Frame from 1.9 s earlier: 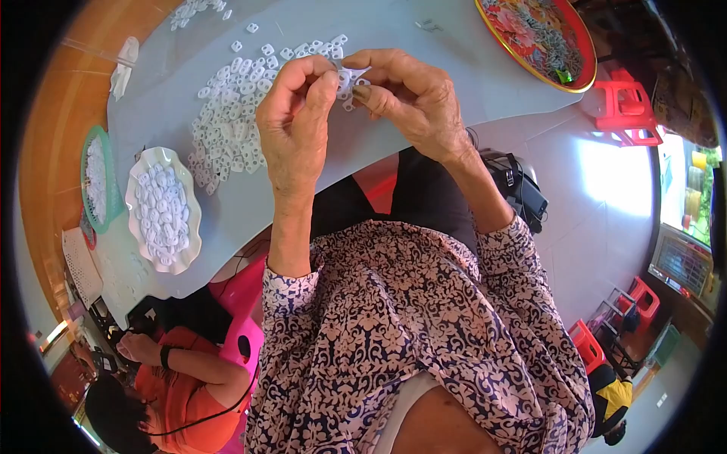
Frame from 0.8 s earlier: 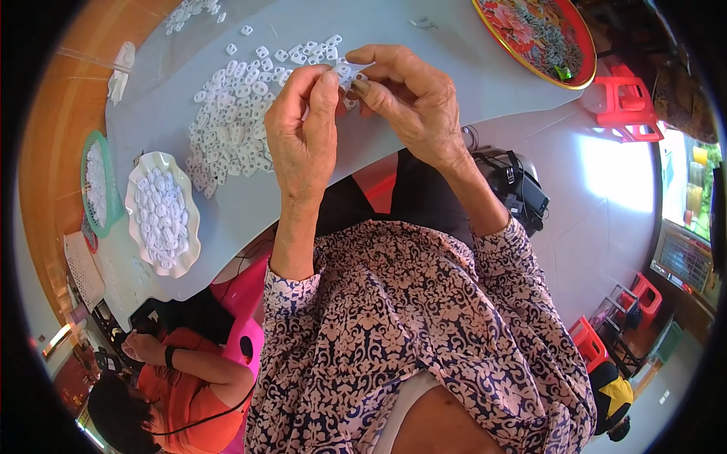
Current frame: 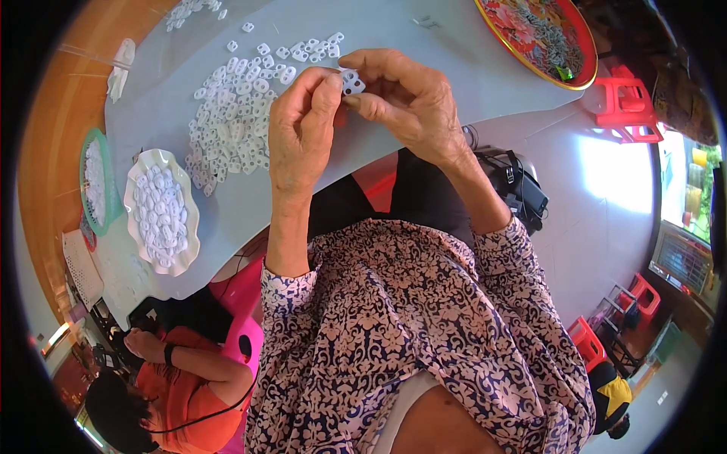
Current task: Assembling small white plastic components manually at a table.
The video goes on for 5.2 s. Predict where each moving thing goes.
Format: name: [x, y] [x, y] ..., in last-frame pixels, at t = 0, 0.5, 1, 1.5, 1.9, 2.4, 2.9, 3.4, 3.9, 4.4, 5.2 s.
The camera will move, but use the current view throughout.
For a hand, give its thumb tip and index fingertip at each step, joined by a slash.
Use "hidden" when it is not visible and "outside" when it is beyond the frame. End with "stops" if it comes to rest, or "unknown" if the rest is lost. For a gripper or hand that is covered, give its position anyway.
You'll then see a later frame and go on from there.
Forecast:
white oval cord-lock shell: [349, 78] [348, 84] [360, 91] [366, 87] [360, 79] [411, 60] [460, 46] [503, 39] [503, 39] hidden hidden
left hand: [336, 74]/[342, 87] [330, 80]/[334, 96] [344, 87]/[348, 98] [348, 78]/[355, 92] [343, 73]/[350, 87] [347, 95]/[352, 96] [443, 182]/[441, 179] [449, 201]/[449, 197] [450, 178]/[446, 179] [451, 173]/[450, 173] [449, 167]/[447, 166]
right hand: [357, 97]/[349, 63] [347, 106]/[344, 71] [357, 112]/[359, 78] [366, 102]/[363, 77] [370, 91]/[355, 63] [385, 77]/[375, 59] [469, 30]/[471, 15] [471, 167]/[472, 169] [529, 62]/[531, 50] [496, 44]/[491, 35] [604, 24]/[595, 18]

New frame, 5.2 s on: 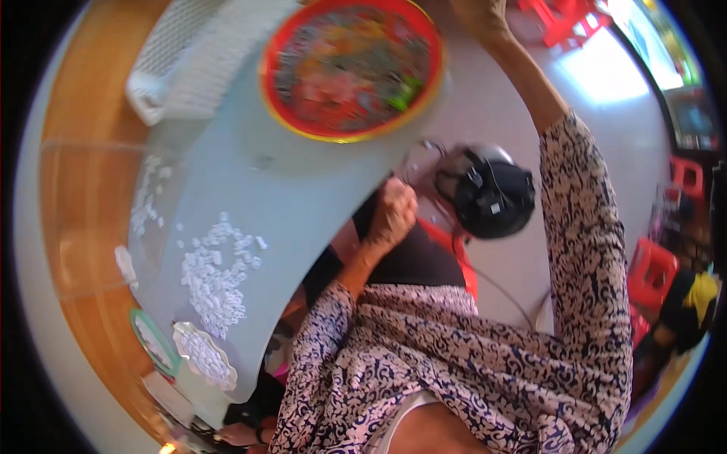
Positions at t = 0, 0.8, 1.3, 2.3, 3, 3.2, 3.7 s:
left hand: [411, 200]/[409, 201] [413, 201]/[413, 197] [400, 197]/[394, 197] [346, 301]/[347, 295] [258, 298]/[267, 292] [237, 299]/[243, 290] [219, 287]/[228, 273]
right hand: outside [424, 178]/[423, 180] [420, 169]/[416, 181] [232, 240]/[219, 241] [240, 236]/[229, 236] [233, 255]/[215, 253] [251, 261]/[229, 252]

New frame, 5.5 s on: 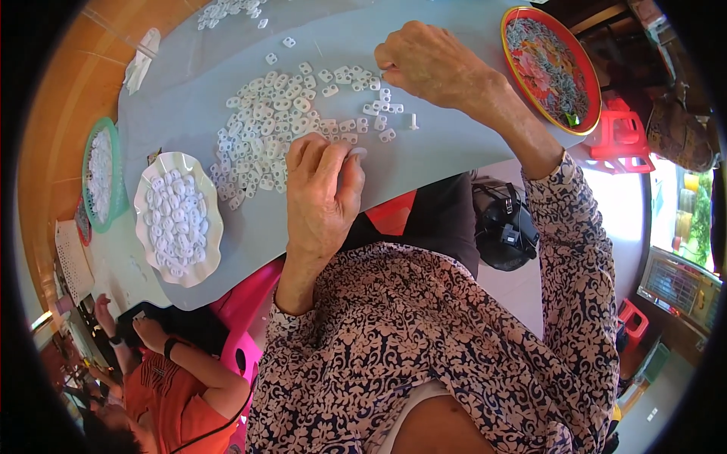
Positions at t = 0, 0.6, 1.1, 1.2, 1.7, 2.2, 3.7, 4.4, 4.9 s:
white oval cord-lock shell: [358, 152] [365, 150] [374, 141] stops
white two-hole plastic insert: hidden hidden [343, 116] [344, 115] [347, 125] [358, 134] [357, 180] [375, 186] [348, 173]
left hand: [353, 160]/[355, 149] [361, 162]/[361, 146] [341, 137]/[337, 129] [345, 131]/[340, 124] [345, 126]/[346, 124] [341, 124]/[366, 140] [354, 184]/[355, 181] [368, 191]/[368, 182] [344, 175]/[345, 169]
right hand: [395, 68]/[396, 60] [345, 85]/[351, 82] [353, 110]/[348, 118] [353, 111]/[345, 121] [353, 109]/[348, 111] [362, 119]/[357, 123] [353, 95]/[356, 92] [316, 142]/[309, 139] [362, 114]/[358, 112]

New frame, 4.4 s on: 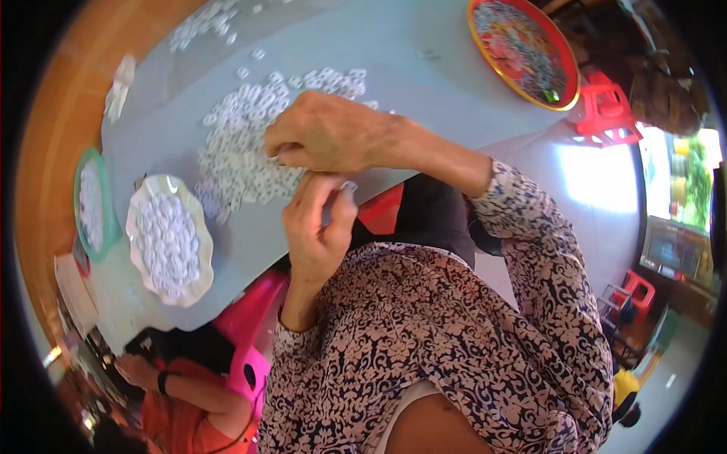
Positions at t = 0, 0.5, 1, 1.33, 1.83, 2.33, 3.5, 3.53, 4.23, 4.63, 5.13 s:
white two-hole plastic insert: [349, 187] [319, 178] [358, 174] [360, 173] [364, 171] [354, 161] [360, 161] [360, 161] [353, 155] [355, 157] hidden
small metal spring: hidden hidden hidden hidden hidden [384, 78] [355, 154] [355, 155] [349, 149] stops
left hand: [343, 194]/[341, 184] [316, 181]/[316, 175] [354, 176]/[354, 176] [356, 177]/[354, 175] [360, 178]/[357, 172] [350, 164]/[353, 162] [356, 157]/[360, 160] [358, 158]/[361, 160] [348, 159]/[354, 158] [354, 168]/[356, 159] [278, 159]/[272, 147]
right hand: [286, 153]/[280, 151] [327, 119]/[323, 118] [428, 56]/[425, 56] [416, 62]/[418, 60] [416, 58]/[415, 52] [389, 84]/[378, 72] [366, 153]/[359, 144] [365, 155]/[360, 147] [356, 144]/[357, 145] [357, 151]/[362, 149] [360, 154]/[355, 150]

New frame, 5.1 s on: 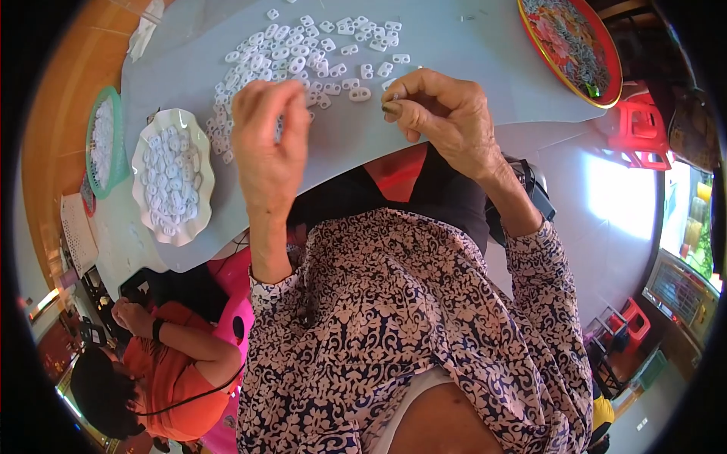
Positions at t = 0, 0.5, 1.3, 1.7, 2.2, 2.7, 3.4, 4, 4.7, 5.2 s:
white oval cord-lock shell: [359, 94] [364, 95] [374, 96] [379, 95] [390, 93] [388, 92] [390, 109] [393, 114] [393, 106] [398, 109]
left hand: [302, 100]/[297, 86] [353, 107]/[360, 85] [362, 89]/[361, 87] [371, 91]/[368, 81] [383, 86]/[379, 79] [382, 95]/[378, 99] [377, 103]/[369, 122] [376, 107]/[374, 123] [382, 103]/[376, 120] [388, 117]/[386, 123]
right hand: [392, 106]/[388, 102] [392, 108]/[382, 94] [391, 114]/[387, 84] [394, 114]/[386, 82] [398, 106]/[394, 81] [397, 106]/[391, 83] [388, 128]/[390, 97] [389, 128]/[399, 105] [403, 104]/[391, 92] [403, 116]/[400, 106]

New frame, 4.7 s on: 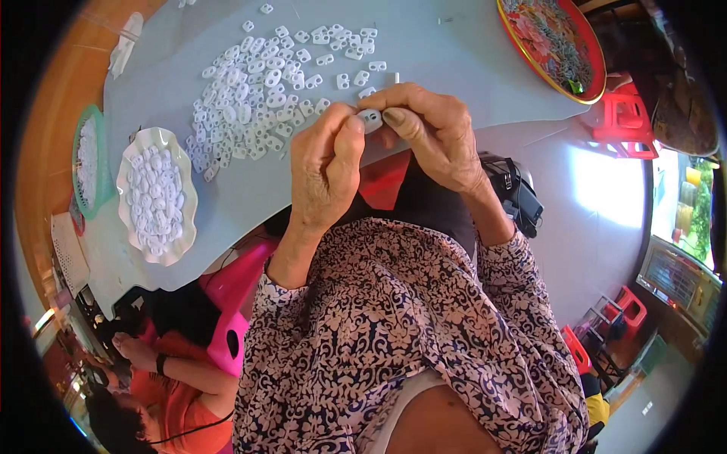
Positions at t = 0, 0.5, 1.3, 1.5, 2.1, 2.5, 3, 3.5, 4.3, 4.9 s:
white oval cord-lock shell: hidden hidden hidden hidden hidden hidden hidden hidden [294, 85] [310, 86]
left hand: [358, 117]/[353, 134] [365, 131]/[364, 136] [358, 138]/[363, 144] [358, 141]/[364, 145] [360, 146]/[360, 146] [361, 146]/[363, 143] [273, 61]/[273, 54] [277, 81]/[285, 67] [287, 90]/[288, 82] [305, 93]/[311, 75]
right hand: [379, 117]/[367, 104] [381, 128]/[377, 117] outside [349, 11]/[351, 11] [383, 30]/[382, 25] [390, 21]/[396, 18] [407, 51]/[405, 41] stops

